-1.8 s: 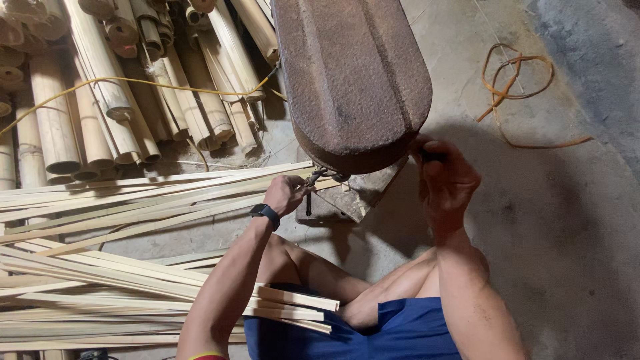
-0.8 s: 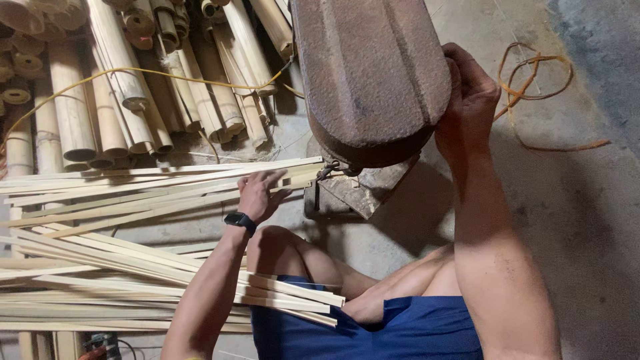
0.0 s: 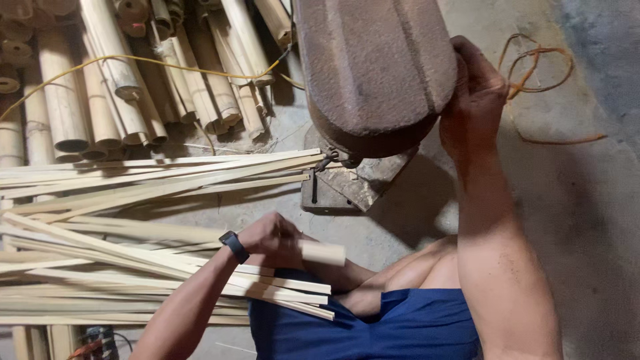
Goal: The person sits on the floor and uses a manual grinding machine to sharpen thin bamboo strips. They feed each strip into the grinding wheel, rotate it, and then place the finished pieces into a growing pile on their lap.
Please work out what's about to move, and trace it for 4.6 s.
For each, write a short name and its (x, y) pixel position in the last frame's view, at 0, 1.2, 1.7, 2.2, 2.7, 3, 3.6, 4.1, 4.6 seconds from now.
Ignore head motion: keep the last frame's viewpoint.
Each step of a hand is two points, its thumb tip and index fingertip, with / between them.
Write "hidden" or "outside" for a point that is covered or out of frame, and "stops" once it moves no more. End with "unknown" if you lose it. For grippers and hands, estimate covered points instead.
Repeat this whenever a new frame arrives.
drill press feed handle: (457, 54) (454, 69) (447, 118) (443, 128) (444, 137) (443, 145) (449, 60) (450, 57) (450, 66)
thin bamboo strip: (182, 236) (194, 195) (195, 193) (195, 194) (195, 194) (196, 193) (192, 196) (179, 179) (179, 179)
thin bamboo strip: hidden (182, 252) (182, 252) (182, 252) (182, 252) (182, 252) (182, 252) (180, 255) (191, 198)
left hand: (294, 245)/(302, 240) (321, 178)/(313, 179) (322, 176)/(319, 173) (323, 175)/(317, 175) (324, 176)/(317, 174) (324, 175)/(315, 177) (316, 183)/(315, 181) (293, 265)/(296, 256) (309, 185)/(311, 177)
right hand: (449, 56)/(432, 53) (447, 69)/(435, 62) (449, 126)/(437, 113) (448, 138)/(443, 119) (447, 147)/(441, 131) (444, 151)/(441, 136) (445, 62)/(433, 59) (444, 61)/(431, 54) (445, 71)/(429, 67)

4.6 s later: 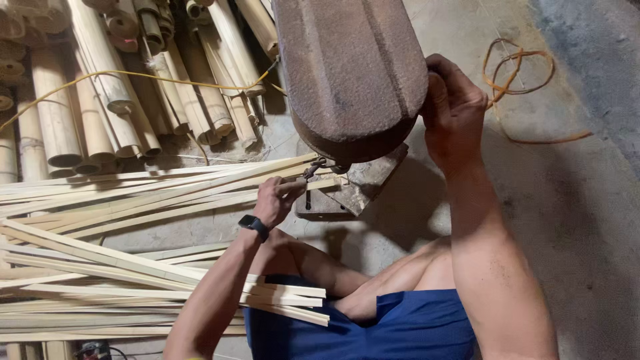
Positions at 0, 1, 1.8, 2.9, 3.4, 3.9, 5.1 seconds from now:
drill press feed handle: (432, 70) (431, 111) (430, 134) (427, 52) (434, 60) (435, 65) (440, 81)
thin bamboo strip: (185, 207) (185, 203) (186, 204) (168, 197) (170, 192) stops
thin bamboo strip: hidden hidden hidden hidden (164, 272) (178, 224) (190, 200)
left hand: (303, 190)/(304, 182) (309, 184)/(310, 176) (310, 183)/(308, 178) (275, 178)/(277, 168) (281, 280)/(292, 273) (299, 203)/(299, 198) (317, 180)/(308, 179)
right hand: (427, 75)/(412, 71) (432, 118)/(419, 109) (435, 144)/(427, 128) (426, 55)/(406, 52) (431, 63)/(414, 56) (431, 69)/(413, 64) (436, 86)/(421, 81)

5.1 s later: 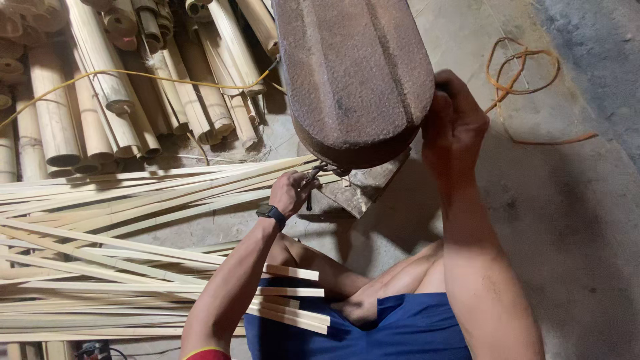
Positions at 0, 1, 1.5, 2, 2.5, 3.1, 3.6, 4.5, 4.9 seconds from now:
drill press feed handle: (440, 88) (432, 141) (430, 151) (428, 66) (430, 61) (430, 74) (438, 76) (454, 81) (451, 84)
thin bamboo strip: (182, 214) (185, 214) (182, 217) (181, 222) (172, 222) stops
thin bamboo strip: hidden hidden hidden hidden hidden (162, 269) (186, 247) (189, 213) (178, 211)
left hand: (317, 184)/(307, 182) (316, 184)/(304, 184) (317, 184)/(311, 182) (313, 188)/(308, 184) (270, 235)/(273, 231) (272, 284)/(281, 268) (283, 276)/(293, 265) (300, 192)/(304, 184) (307, 186)/(307, 179)
right hand: (437, 93)/(421, 88) (439, 149)/(429, 133) (433, 162)/(426, 145) (425, 71)/(415, 66) (426, 66)/(410, 65) (425, 80)/(411, 83) (461, 92)/(458, 80) (449, 91)/(432, 83) (442, 89)/(425, 91)

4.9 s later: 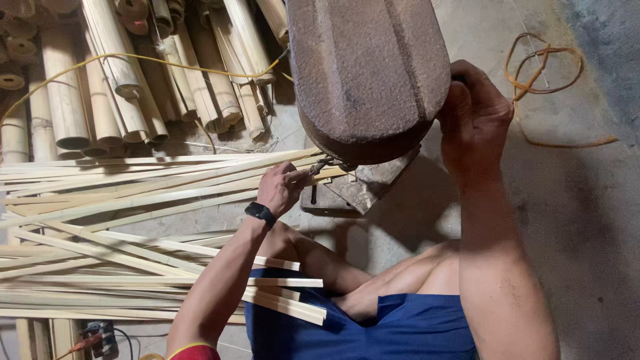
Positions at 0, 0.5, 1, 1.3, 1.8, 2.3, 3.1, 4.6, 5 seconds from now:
drill press feed handle: (457, 79) (458, 75) (461, 81) (462, 81) (458, 105) (454, 126) (446, 152) hidden hidden
thin bamboo strip: (178, 198) (179, 197) (181, 197) (183, 202) (184, 195) (185, 196) (184, 197) (164, 166) (164, 166)
left hand: (308, 180)/(308, 173) (311, 179)/(310, 172) (314, 181)/(310, 176) (311, 180)/(306, 174) (311, 180)/(307, 176) (309, 181)/(309, 175) (311, 181)/(309, 176) (253, 241)/(250, 228) (232, 270)/(238, 249)
right hand: (448, 84)/(430, 86) (454, 81)/(435, 76) (455, 82)/(443, 77) (457, 86)/(443, 78) (461, 108)/(447, 106) (460, 135)/(448, 123) (450, 161)/(444, 144) (452, 71)/(439, 65) (449, 79)/(441, 74)

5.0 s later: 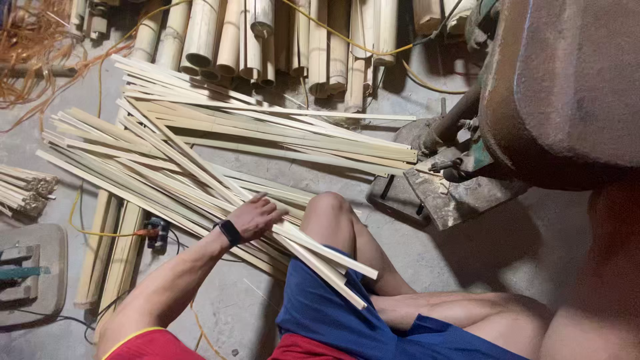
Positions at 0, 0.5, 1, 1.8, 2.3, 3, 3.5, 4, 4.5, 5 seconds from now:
drill press feed handle: hidden hidden hidden hidden outside outside (624, 155) (608, 164) (600, 170) (589, 182)
bunch of bamboo strips: (243, 203) (312, 259) (316, 257) (246, 206) (244, 213) stops
thin bamboo strip: hidden hidden hidden (245, 199) (267, 147) (268, 140) (268, 140) (266, 143) stops
left hand: (275, 222)/(287, 205) (304, 265)/(302, 259) (321, 256)/(321, 256) (321, 213)/(331, 210) (378, 162)/(380, 157) (381, 161)/(385, 153) (382, 161)/(384, 154) (390, 163)/(388, 158) stops
right hand: (627, 108)/(608, 100) (633, 125)/(620, 115) (625, 120)/(616, 113) outside/(634, 111) outside outside (632, 169)/(611, 148) (614, 170)/(598, 159) (607, 181)/(594, 161) (593, 191)/(584, 173)

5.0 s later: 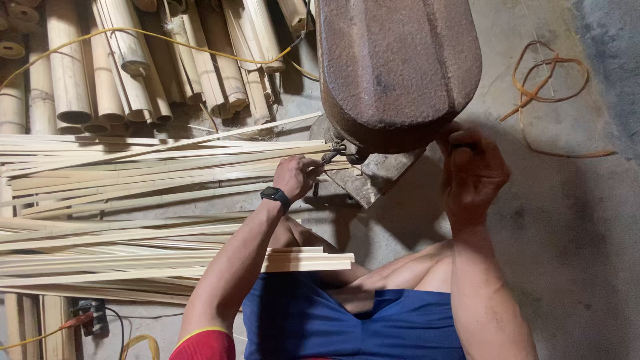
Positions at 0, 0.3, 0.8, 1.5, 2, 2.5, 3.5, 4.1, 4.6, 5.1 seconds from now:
drill press feed handle: (460, 145) (456, 150) (483, 51) (502, 63) (498, 63) (486, 67) (469, 122) (464, 143) (466, 136) (493, 50)
thin bamboo strip: hidden hidden hidden (178, 255) (166, 221) (184, 171) (187, 172) (188, 171) (186, 173) (172, 160)
left hand: (322, 169)/(319, 165) (321, 169)/(320, 165) (318, 172)/(316, 168) (292, 244)/(294, 240) (304, 205)/(314, 194) (328, 168)/(315, 170) (331, 167)/(322, 165) (331, 169)/(324, 163) (332, 169)/(321, 165) (300, 210)/(302, 200)
right hand: (463, 152)/(456, 138) (460, 158)/(453, 143) (479, 55)/(460, 47) (493, 60)/(473, 51) (489, 67)/(471, 54) (481, 73)/(465, 58) (476, 130)/(464, 116) (469, 151)/(459, 138) (471, 130)/(460, 129) (488, 55)/(459, 59)

